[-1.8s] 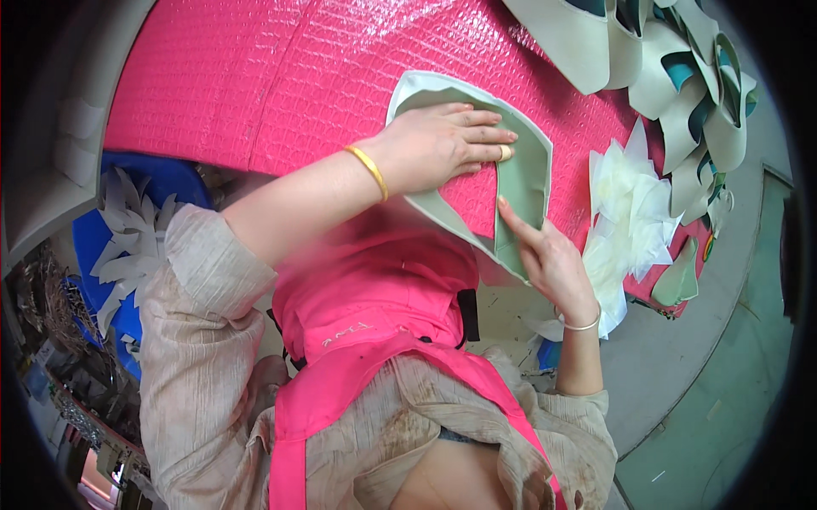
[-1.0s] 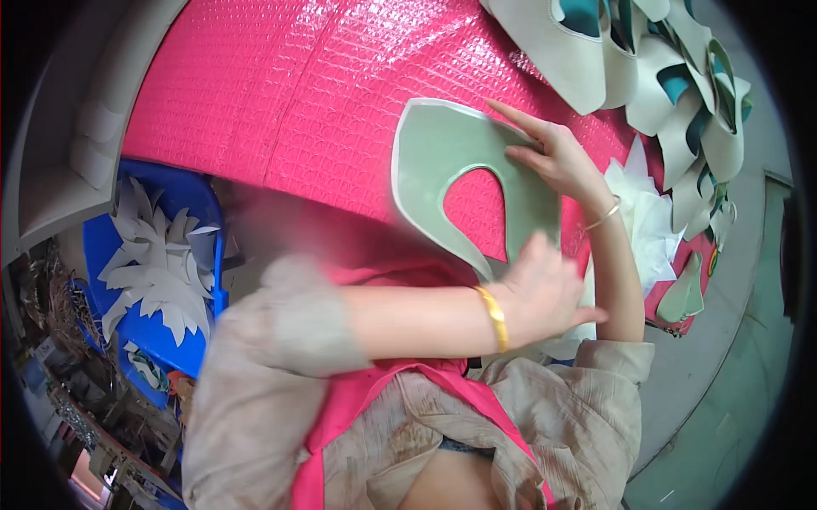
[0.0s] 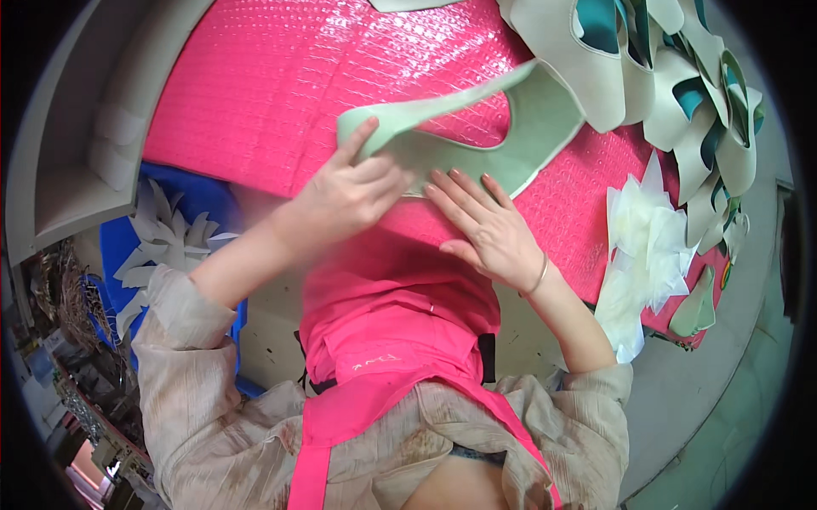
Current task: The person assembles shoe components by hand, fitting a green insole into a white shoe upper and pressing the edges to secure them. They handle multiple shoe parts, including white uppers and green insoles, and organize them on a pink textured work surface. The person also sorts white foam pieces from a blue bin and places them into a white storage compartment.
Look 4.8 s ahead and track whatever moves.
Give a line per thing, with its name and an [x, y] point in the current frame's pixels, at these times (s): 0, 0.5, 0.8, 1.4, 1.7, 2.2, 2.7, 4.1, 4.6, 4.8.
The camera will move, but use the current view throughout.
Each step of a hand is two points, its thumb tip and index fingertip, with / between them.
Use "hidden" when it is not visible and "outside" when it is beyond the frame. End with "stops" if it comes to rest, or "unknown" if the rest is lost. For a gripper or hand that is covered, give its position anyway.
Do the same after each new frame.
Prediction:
mint green shoe upper: [485, 147] [492, 99] [399, 123] [330, 129] [353, 119] [412, 90] [410, 149] [481, 239] [479, 160] [433, 180]
left hand: [381, 194]/[404, 178] [463, 128]/[462, 111] [377, 175]/[397, 147] [295, 92]/[319, 94] [315, 75]/[353, 89] [390, 39]/[405, 69] [437, 55]/[434, 74] [422, 334]/[420, 319] [407, 179]/[373, 114] [410, 150]/[425, 135]
right hand: [454, 240]/[440, 189] [644, 185]/[655, 133] [436, 205]/[488, 113] [343, 224]/[372, 214] [364, 160]/[405, 175] [396, 138]/[422, 163] [416, 271]/[431, 272] [536, 112]/[523, 120] [527, 62]/[496, 69] [496, 72]/[500, 59]

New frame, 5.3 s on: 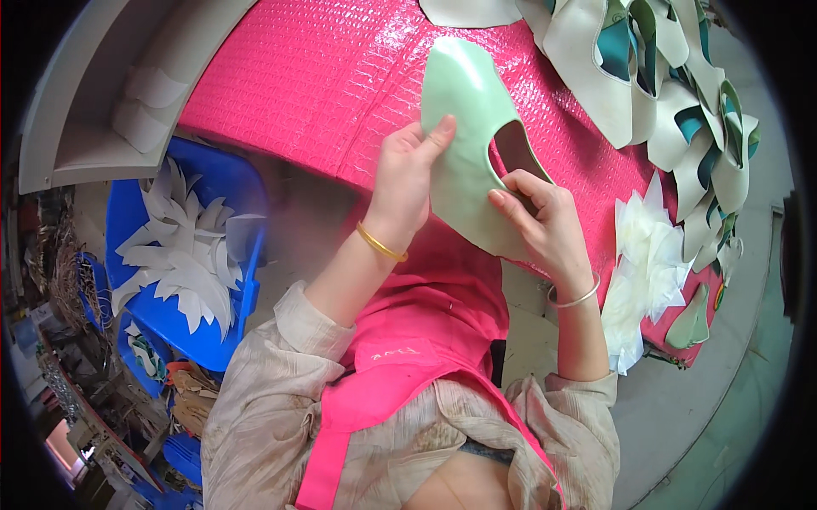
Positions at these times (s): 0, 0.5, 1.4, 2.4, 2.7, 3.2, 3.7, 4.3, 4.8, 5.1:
mint green shoe upper: [470, 147] [473, 141] [511, 108] [511, 130] [758, 331] [689, 319] [689, 323] hidden hidden hidden
white notched stiffener piece: [244, 236] [244, 236] [244, 236] [244, 236] [244, 236] [244, 236] [244, 236] [253, 218] [254, 81] [228, 40]
left hand: [449, 118]/[463, 120] [450, 123]/[460, 131] [473, 204]/[492, 171] [418, 148]/[428, 138] [356, 172]/[362, 163] [442, 215]/[452, 198] [340, 279]/[340, 266] [227, 235]/[220, 223] [243, 173]/[238, 160] [232, 226]/[231, 212]
right hand: [491, 196]/[504, 193] [472, 237]/[487, 239] [551, 248]/[545, 218] [579, 281]/[580, 285] [739, 338]/[734, 347] [686, 323]/[695, 322] [709, 277]/[716, 268] [491, 207]/[460, 172] [227, 58]/[232, 64] [184, 23]/[192, 20]

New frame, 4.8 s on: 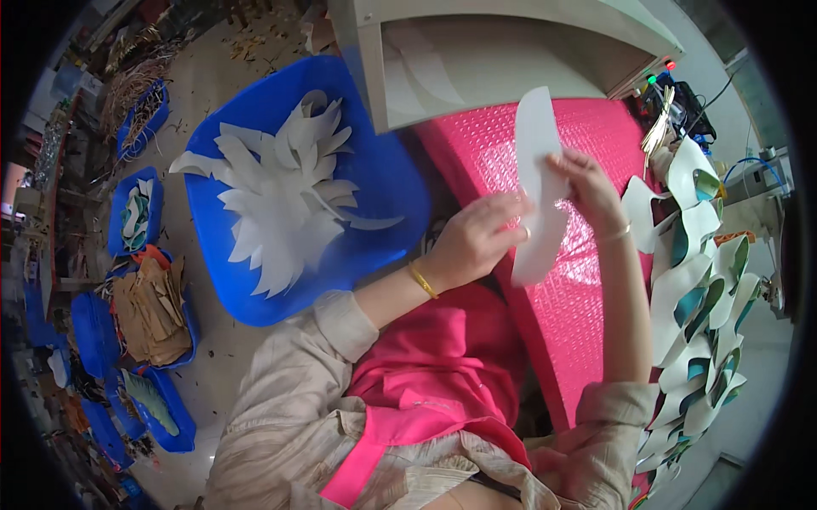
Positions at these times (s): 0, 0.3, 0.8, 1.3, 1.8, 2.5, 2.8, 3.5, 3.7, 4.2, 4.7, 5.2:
white notched stiffener piece: [540, 185] [494, 92] [476, 63] stops
white notched stiffener piece: [368, 222] [368, 222] [368, 222] [368, 222] [368, 220] [540, 96] [532, 87] [512, 64] stops
stack of white stiffener pieces: hidden hidden hidden hidden hidden hidden hidden hidden [305, 250] [298, 208] [310, 202] [526, 269]
white notched stiffener piece: hidden hidden hidden hidden hidden hidden hidden hidden hidden hidden [294, 330] [590, 236]
left hand: [508, 245]/[519, 238] [421, 247]/[434, 240] [360, 257]/[367, 252] [281, 215]/[266, 205] [320, 203]/[323, 199] [493, 88]/[493, 70] [484, 93]/[484, 81] [370, 213]/[376, 199] [308, 275]/[280, 249] [249, 235]/[244, 238] [226, 244]/[253, 236] [581, 169]/[582, 148]
right hand: [546, 155]/[534, 153] [487, 49]/[488, 51] [480, 46]/[480, 40] [509, 51]/[505, 40] [456, 212]/[442, 197] [547, 59]/[550, 66] [514, 52]/[514, 54] [534, 38]/[533, 25] [564, 81]/[553, 62] [529, 216]/[511, 197] [434, 246]/[411, 208] [598, 230]/[598, 231]

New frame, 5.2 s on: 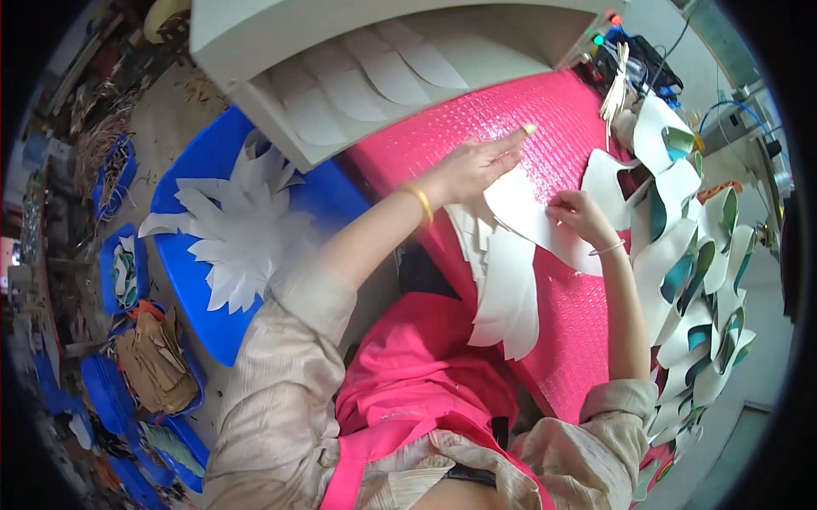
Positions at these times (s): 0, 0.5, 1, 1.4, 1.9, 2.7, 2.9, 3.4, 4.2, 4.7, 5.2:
white notched stiffener piece: [543, 223] [627, 226] [527, 131] [472, 57] [453, 51] [459, 53] stops
white notched stiffener piece: hidden hidden hidden [511, 200] [511, 200] [511, 200] [511, 200] [511, 200] [508, 228] [501, 263] [513, 278]
left hand: [514, 155]/[515, 130] [525, 169]/[522, 174] [523, 104]/[522, 104] [463, 37]/[450, 25] [429, 70]/[435, 65] [425, 72]/[432, 64] [422, 68]/[434, 62] [448, 68]/[449, 55] [471, 110]/[475, 87] [489, 212]/[484, 194] [523, 209]/[510, 214]
right hand: [553, 212]/[554, 213] [650, 222]/[648, 220] [548, 175]/[541, 162] [471, 56]/[470, 50] [464, 55]/[464, 50] [451, 74]/[449, 71] [444, 157]/[426, 152] [418, 280]/[415, 274] [518, 220]/[512, 207] [512, 212]/[516, 198] [554, 241]/[557, 237]

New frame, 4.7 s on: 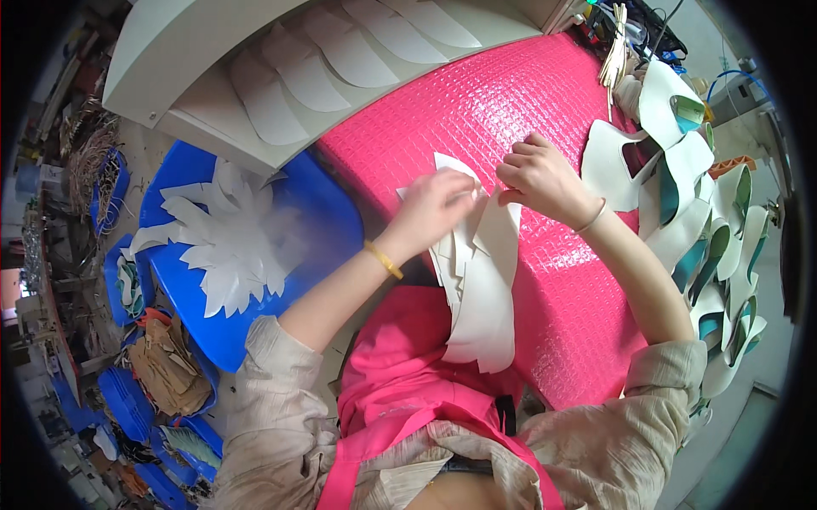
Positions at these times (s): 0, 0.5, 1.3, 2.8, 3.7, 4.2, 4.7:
stack of white stiffener pieces: [472, 268] [472, 268] [472, 268] [472, 268] [472, 268] [472, 268] [426, 264]
white notched stiffener piece: [495, 261] [506, 285] [608, 399] [475, 10] stops
white notched stiffener piece: hidden hidden [506, 283] [558, 318] [521, 1] [504, 8] [502, 0]
left hand: [480, 204]/[474, 182] [519, 199]/[505, 204] [522, 197]/[509, 203] [510, 257]/[509, 210] [499, 251]/[508, 236] [456, 332]/[449, 327] [405, 321]/[406, 317]
right hand: [506, 202]/[511, 186] [554, 239]/[556, 236] [660, 442]/[668, 437] [625, 349]/[635, 336] [542, 4]/[548, 6] [532, 24]/[549, 26] [520, 38]/[517, 29]

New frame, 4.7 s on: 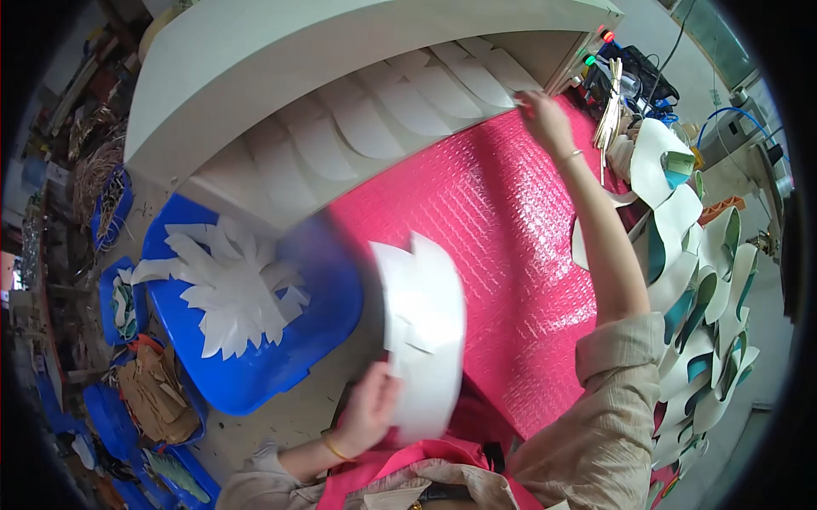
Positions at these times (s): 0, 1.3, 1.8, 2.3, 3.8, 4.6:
stack of white stiffener pieces: [421, 331] [249, 315] hidden hidden hidden hidden
white shoe upper with teal lining: hidden [662, 316] [647, 324] [685, 353] [660, 343] [660, 343]
white shoe upper with green heel lining: hidden hidden hidden [670, 293] [557, 441] [563, 379]
left hand: [400, 384]/[401, 380] [209, 348]/[200, 335] [681, 279]/[690, 255] [650, 304]/[659, 301] [598, 400]/[597, 380] [600, 325]/[603, 323]
right hand: [518, 107]/[515, 96] [523, 144]/[524, 136] [675, 282]/[674, 286] [697, 372]/[701, 357] [523, 506]/[527, 503] [624, 477]/[625, 471]

